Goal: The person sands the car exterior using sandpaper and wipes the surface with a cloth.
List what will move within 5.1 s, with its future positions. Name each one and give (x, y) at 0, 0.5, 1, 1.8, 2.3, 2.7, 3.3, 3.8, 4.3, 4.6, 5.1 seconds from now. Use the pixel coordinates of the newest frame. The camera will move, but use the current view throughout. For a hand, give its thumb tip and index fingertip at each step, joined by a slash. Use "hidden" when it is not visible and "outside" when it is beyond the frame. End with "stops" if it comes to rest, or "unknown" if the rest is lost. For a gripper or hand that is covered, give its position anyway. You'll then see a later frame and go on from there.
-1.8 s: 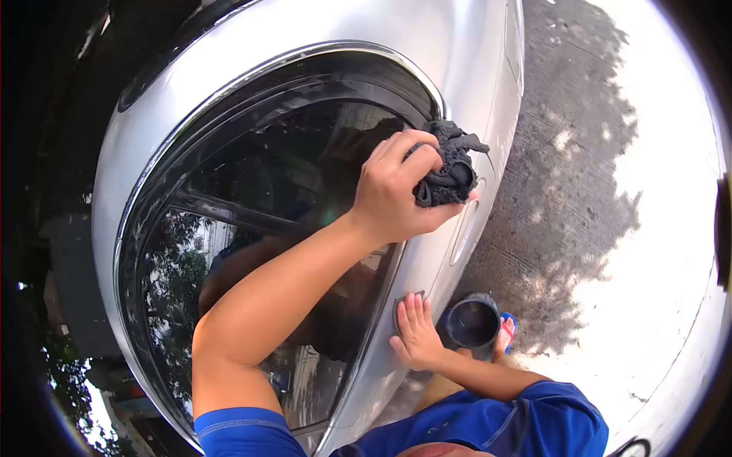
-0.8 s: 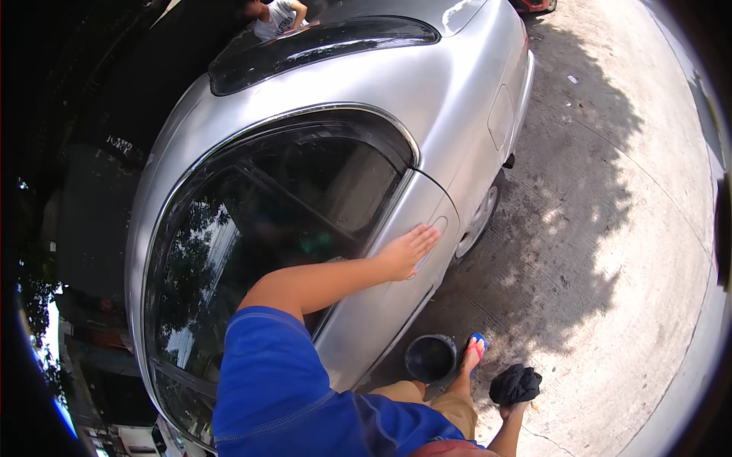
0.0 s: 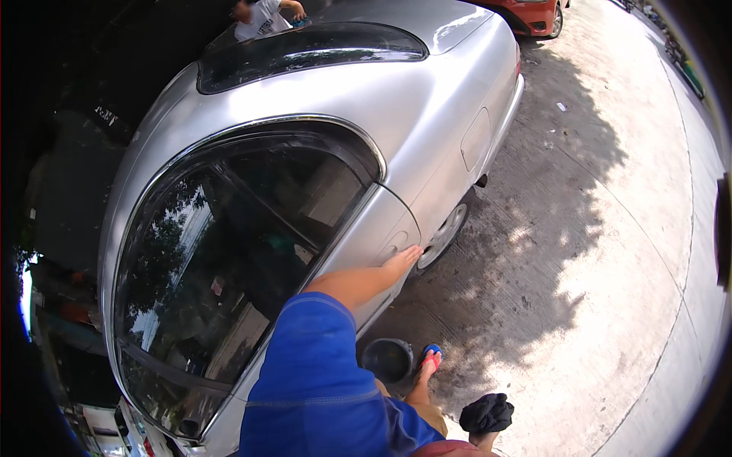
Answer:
dark gray cloth: (486, 414) (497, 408) (492, 409) (493, 366) (496, 382) (491, 367) (486, 387) (490, 402) (484, 419) (488, 388) (327, 367)
left hand: (398, 274)/(419, 256) (371, 299)/(392, 279) (320, 315)/(335, 293) (306, 335)/(317, 319) (305, 339)/(317, 323) (305, 340)/(316, 323) (308, 335)/(318, 319) (317, 352)/(316, 332) (299, 370)/(289, 351) (314, 371)/(286, 352) (309, 349)/(321, 344)
right hand: (508, 403)/(494, 403) (515, 400)/(503, 401) (507, 398)/(494, 399) (497, 353)/(483, 352) (497, 359)/(484, 362) (497, 353)/(484, 360) (494, 369)/(482, 375) (493, 383)/(481, 388) (489, 387)/(476, 390) (491, 375)/(481, 380) (392, 356)/(384, 344)

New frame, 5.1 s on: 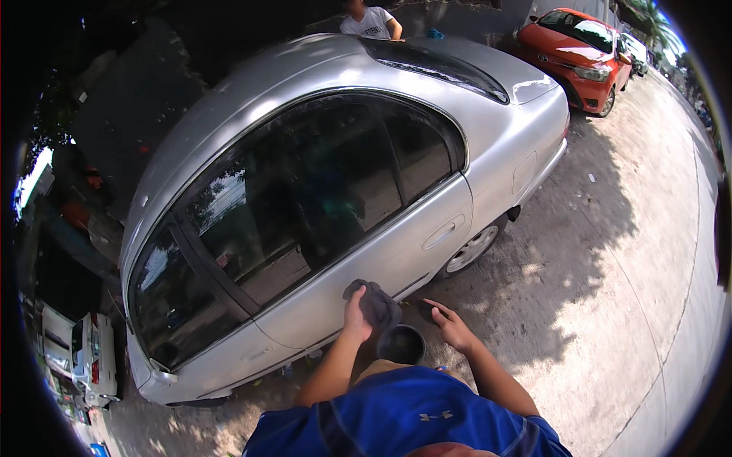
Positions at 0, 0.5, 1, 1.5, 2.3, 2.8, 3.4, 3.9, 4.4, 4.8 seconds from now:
dark gray cloth: (375, 305) (249, 97) (323, 68) (301, 65) (304, 65) (359, 63) (277, 78) (265, 85) stops
small sandpaper piece: (424, 310) (464, 290) (412, 88) (363, 84) (336, 86) (464, 112) (308, 95) (513, 183) (521, 146) (383, 87)
left hand: (363, 286)/(373, 287) (262, 106)/(246, 101) (330, 74)/(313, 61) (311, 71)/(286, 68) (311, 67)/(286, 65) (406, 82)/(397, 74) (278, 84)/(263, 76) (396, 90)/(366, 66) (332, 98)/(312, 77) (301, 108)/(279, 89)
right hand: (433, 308)/(424, 301) (456, 287)/(458, 288) (403, 91)/(409, 84) (354, 93)/(357, 81) (330, 92)/(336, 79) (456, 110)/(463, 112) (304, 97)/(310, 87) (513, 174)/(512, 182) (521, 148)/(526, 141) (380, 113)/(378, 90)

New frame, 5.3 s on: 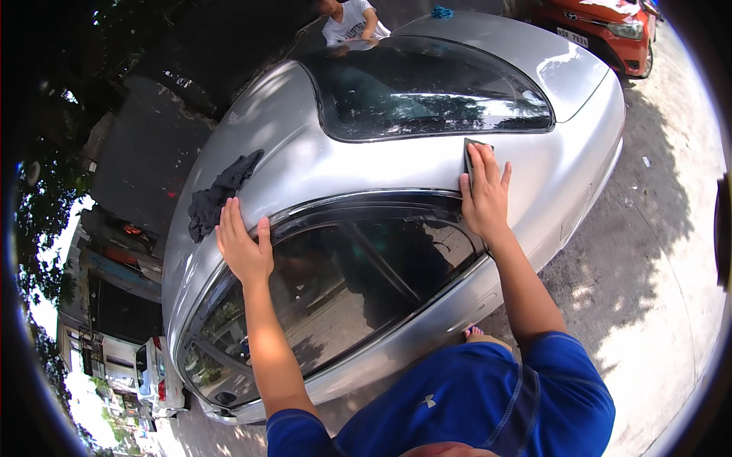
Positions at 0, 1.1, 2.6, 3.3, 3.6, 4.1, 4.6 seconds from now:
dark gray cloth: (220, 194) (220, 194) (418, 135) (258, 144) (254, 142) (247, 147) (242, 148)
small sandpaper piece: (474, 158) (463, 178) (453, 161) (438, 151) (482, 164) (563, 153) (578, 135)
left hand: (264, 219)/(233, 199) (426, 184)/(428, 146) (425, 142)/(411, 139) (262, 146)/(237, 152) (259, 143)/(235, 147) (247, 149)/(226, 153) (241, 153)/(222, 156)
right hand: (426, 179)/(430, 147) (447, 210)/(453, 175) (417, 187)/(433, 153) (409, 187)/(419, 150) (490, 166)/(508, 143) (550, 163)/(562, 148) (567, 140)/(576, 128)

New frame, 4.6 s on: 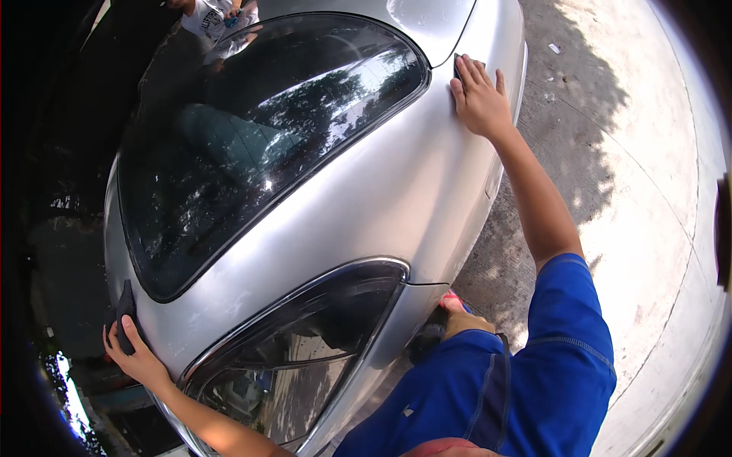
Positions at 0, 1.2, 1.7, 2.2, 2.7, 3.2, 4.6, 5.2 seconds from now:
dark gray cloth: (122, 320) (423, 122) (243, 149) (121, 227) (120, 224) (125, 220) (393, 429) (398, 405)
small sandpaper piece: (467, 69) (443, 176) (421, 162) (410, 189) (469, 158) (487, 173) (443, 397) (559, 368)
left hand: (126, 322)/(118, 327) (410, 184)/(425, 167) (222, 177)/(215, 145) (128, 235)/(98, 222) (123, 230)/(101, 220) (127, 223)/(107, 215) (384, 407)/(382, 399) (380, 415)/(365, 414)
right hand: (454, 82)/(461, 59) (417, 218)/(428, 181) (408, 180)/(421, 140) (398, 228)/(407, 184) (453, 182)/(471, 154) (473, 185)/(490, 166) (437, 402)/(441, 390) (555, 366)/(559, 364)

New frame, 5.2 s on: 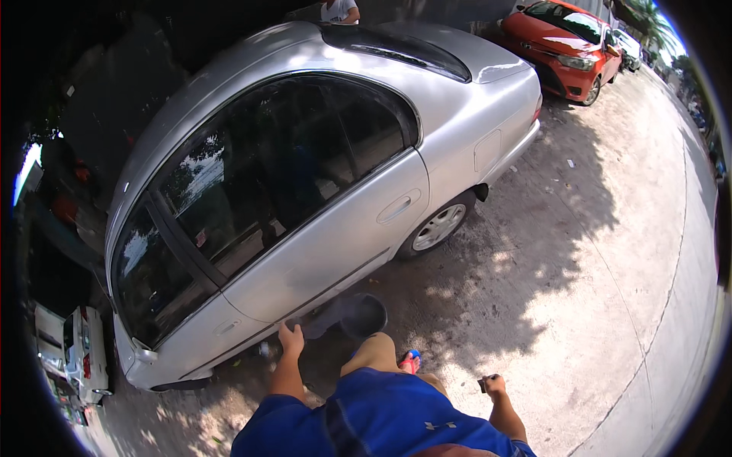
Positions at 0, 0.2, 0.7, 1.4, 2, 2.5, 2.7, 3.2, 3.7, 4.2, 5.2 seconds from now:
dark gray cloth: (320, 320) (278, 343) (328, 390) (353, 325) (486, 369) (462, 384) (451, 390) (351, 331) (323, 343) (313, 332) (334, 307)
small sandpaper piece: (485, 384) (493, 418) (483, 398) (459, 381) hidden hidden hidden hidden (354, 320) (353, 309) (352, 287)
left hand: (295, 326)/(282, 318) (275, 350)/(267, 351) (305, 389)/(309, 387) (353, 330)/(348, 321) (336, 398)/(332, 389) (310, 417)/(308, 418) (353, 397)/(350, 389) (361, 346)/(355, 333) (307, 335)/(292, 341) (274, 323)/(266, 322) (305, 298)/(309, 291)
right hand: (482, 378)/(485, 381) (494, 409)/(497, 410) (482, 390)/(481, 392) (457, 368)/(454, 373) (463, 391)/(472, 384) (456, 409)/(459, 408) (447, 385)/(452, 384) (367, 337)/(371, 328) (347, 324)/(349, 317) (344, 320)/(346, 314) (347, 299)/(348, 287)

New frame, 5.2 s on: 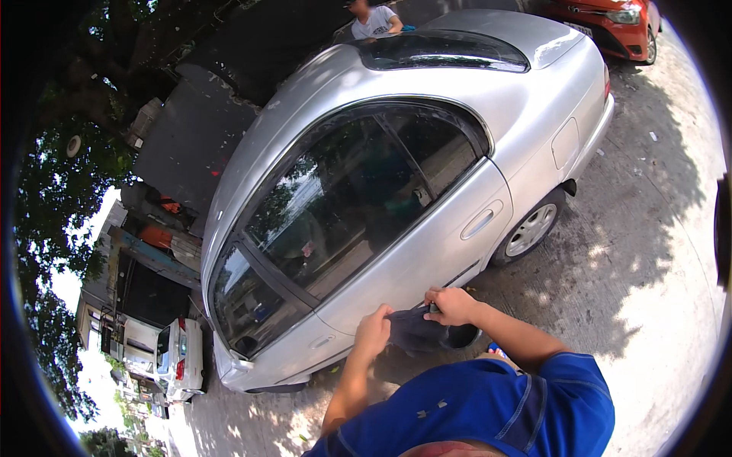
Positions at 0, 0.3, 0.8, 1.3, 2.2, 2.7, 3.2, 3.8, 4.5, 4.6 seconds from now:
dark gray cloth: (414, 328) (404, 323) (406, 322) (404, 307) (385, 268) (424, 291) (437, 281) (454, 268) (434, 283) (420, 255)
small sandpaper piece: (432, 307) (428, 307) hidden hidden (371, 254) (508, 282) hidden hidden hidden (468, 268)
left hand: (385, 321)/(390, 314) (373, 320)/(377, 314) (405, 323)/(401, 302) (380, 315)/(376, 302) (407, 283)/(410, 261) (421, 295)/(435, 295) (373, 343)/(375, 347) (460, 298)/(460, 289) (433, 291)/(431, 274) (423, 274)/(417, 247)
right hand: (428, 319)/(429, 307) (422, 318)/(425, 306) (406, 325)/(399, 318) (420, 328)/(420, 304) (390, 267)/(381, 248) (488, 293)/(500, 287) (520, 397)/(515, 402) (471, 250)/(454, 256) (455, 270)/(445, 275) (479, 254)/(468, 255)

